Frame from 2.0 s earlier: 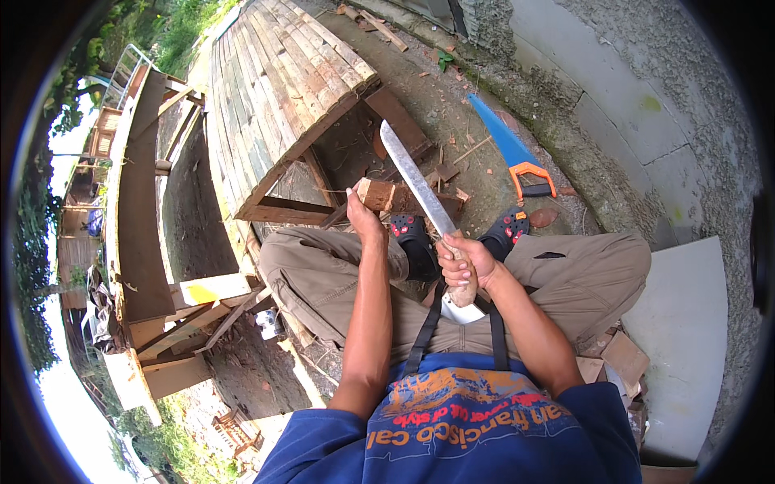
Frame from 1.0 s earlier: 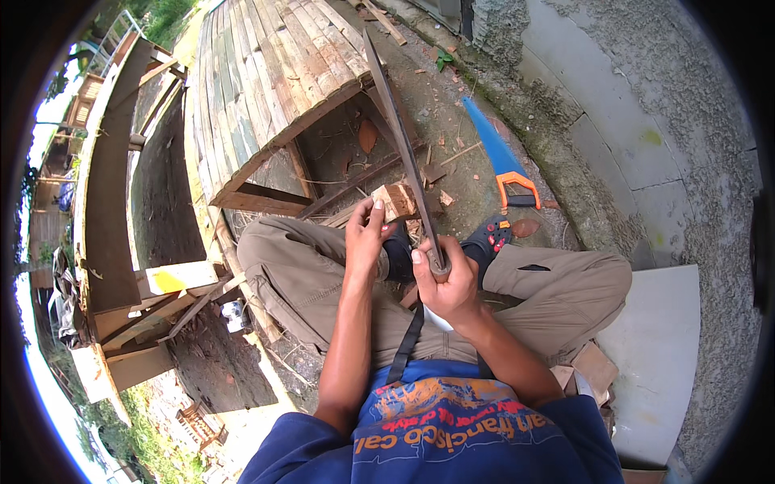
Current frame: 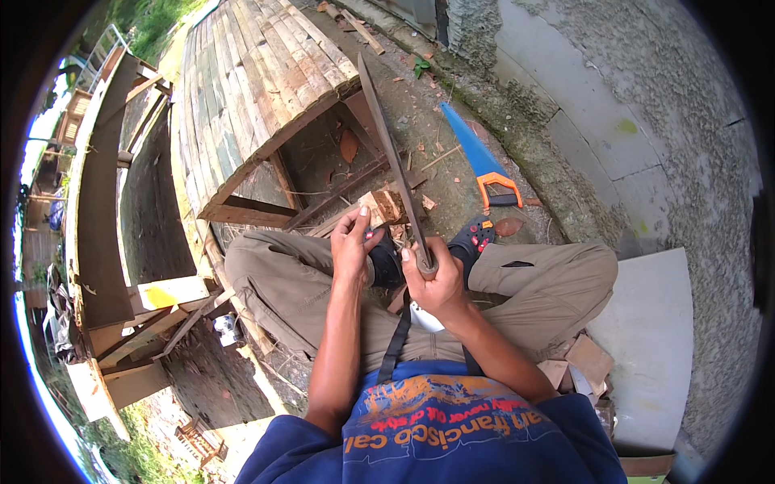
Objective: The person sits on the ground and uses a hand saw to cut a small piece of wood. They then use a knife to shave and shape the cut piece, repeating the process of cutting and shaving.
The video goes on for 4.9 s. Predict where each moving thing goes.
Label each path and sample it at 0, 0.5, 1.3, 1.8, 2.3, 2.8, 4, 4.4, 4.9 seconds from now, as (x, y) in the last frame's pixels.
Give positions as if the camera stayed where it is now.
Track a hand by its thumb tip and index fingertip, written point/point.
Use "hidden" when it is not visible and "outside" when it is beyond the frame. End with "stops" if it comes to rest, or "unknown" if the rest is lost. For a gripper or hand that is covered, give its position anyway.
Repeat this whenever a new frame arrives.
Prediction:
machete with wooden handle: (395, 167) (385, 182) (389, 159) (380, 165) (373, 184) (380, 215) (368, 175) (366, 171) (371, 158)
left hand: (362, 211)/(368, 212) (363, 212)/(370, 215) (367, 226)/(370, 224) (357, 225)/(361, 224) (363, 219)/(366, 217) (361, 224)/(361, 221) (364, 225)/(358, 218) stops
right hand: (401, 256)/(415, 251) (407, 250)/(418, 248) (405, 262)/(419, 254) (402, 251)/(412, 247) (404, 259)/(415, 256) (417, 271)/(425, 266) (403, 269)/(416, 266) (405, 263)/(418, 262) (406, 259)/(420, 254)

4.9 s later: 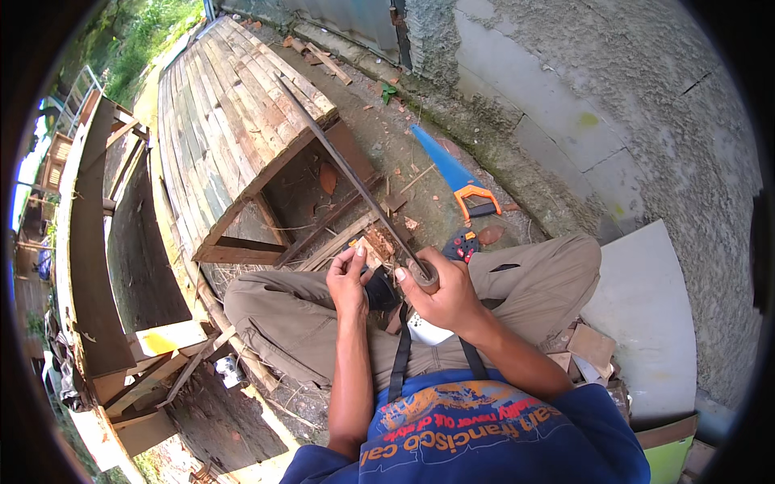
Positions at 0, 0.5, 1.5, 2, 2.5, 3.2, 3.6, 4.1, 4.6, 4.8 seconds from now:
machete with wooden handle: (357, 184) (361, 188) (435, 214) (433, 208) stops
short rough wooden beam: (380, 241) (385, 242) (364, 232) (354, 221) (332, 104) (272, 126) (272, 127) stops
hand saw with orange handle: (454, 175) (454, 175) (454, 175) (456, 175) (457, 176) (455, 177) (406, 114) (338, 135) (344, 124) (344, 119)
left hand: (358, 247)/(356, 248) (362, 247)/(358, 247) (344, 239)/(324, 232) (301, 204)/(304, 196) (392, 64)/(376, 50) (294, 74)/(287, 88) (293, 86)/(289, 102) (298, 86)/(293, 101) (294, 86)/(289, 101) (291, 87)/(288, 101)
right hand: (401, 274)/(413, 269) (404, 279)/(418, 275) (449, 215)/(453, 205) (468, 218)/(470, 207) (464, 217)/(465, 210) (488, 196)/(480, 199) (500, 172)/(461, 154) (429, 194)/(405, 176) (424, 187)/(406, 170) (435, 176)/(407, 168)

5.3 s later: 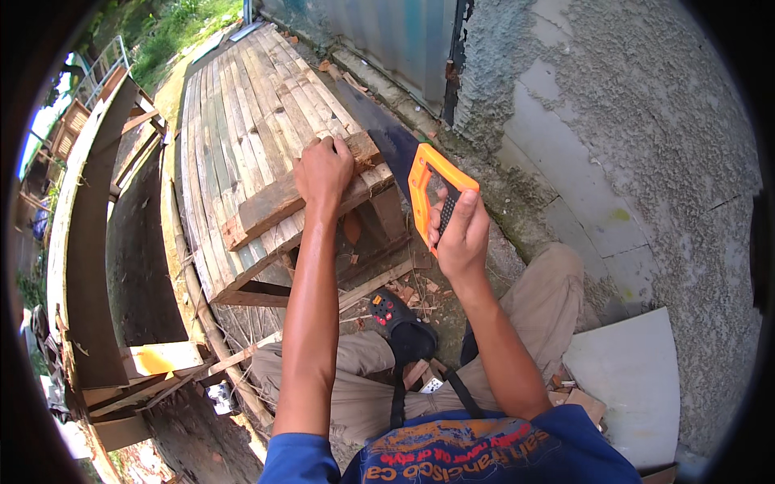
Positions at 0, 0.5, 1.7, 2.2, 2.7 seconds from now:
hand saw with orange handle: (403, 155) (407, 172) (421, 201) (388, 132) (387, 121)
right hand: (469, 187)/(440, 196) (456, 209)/(439, 220) (451, 251)/(453, 249) (402, 156)/(410, 155) (394, 144)/(404, 149)

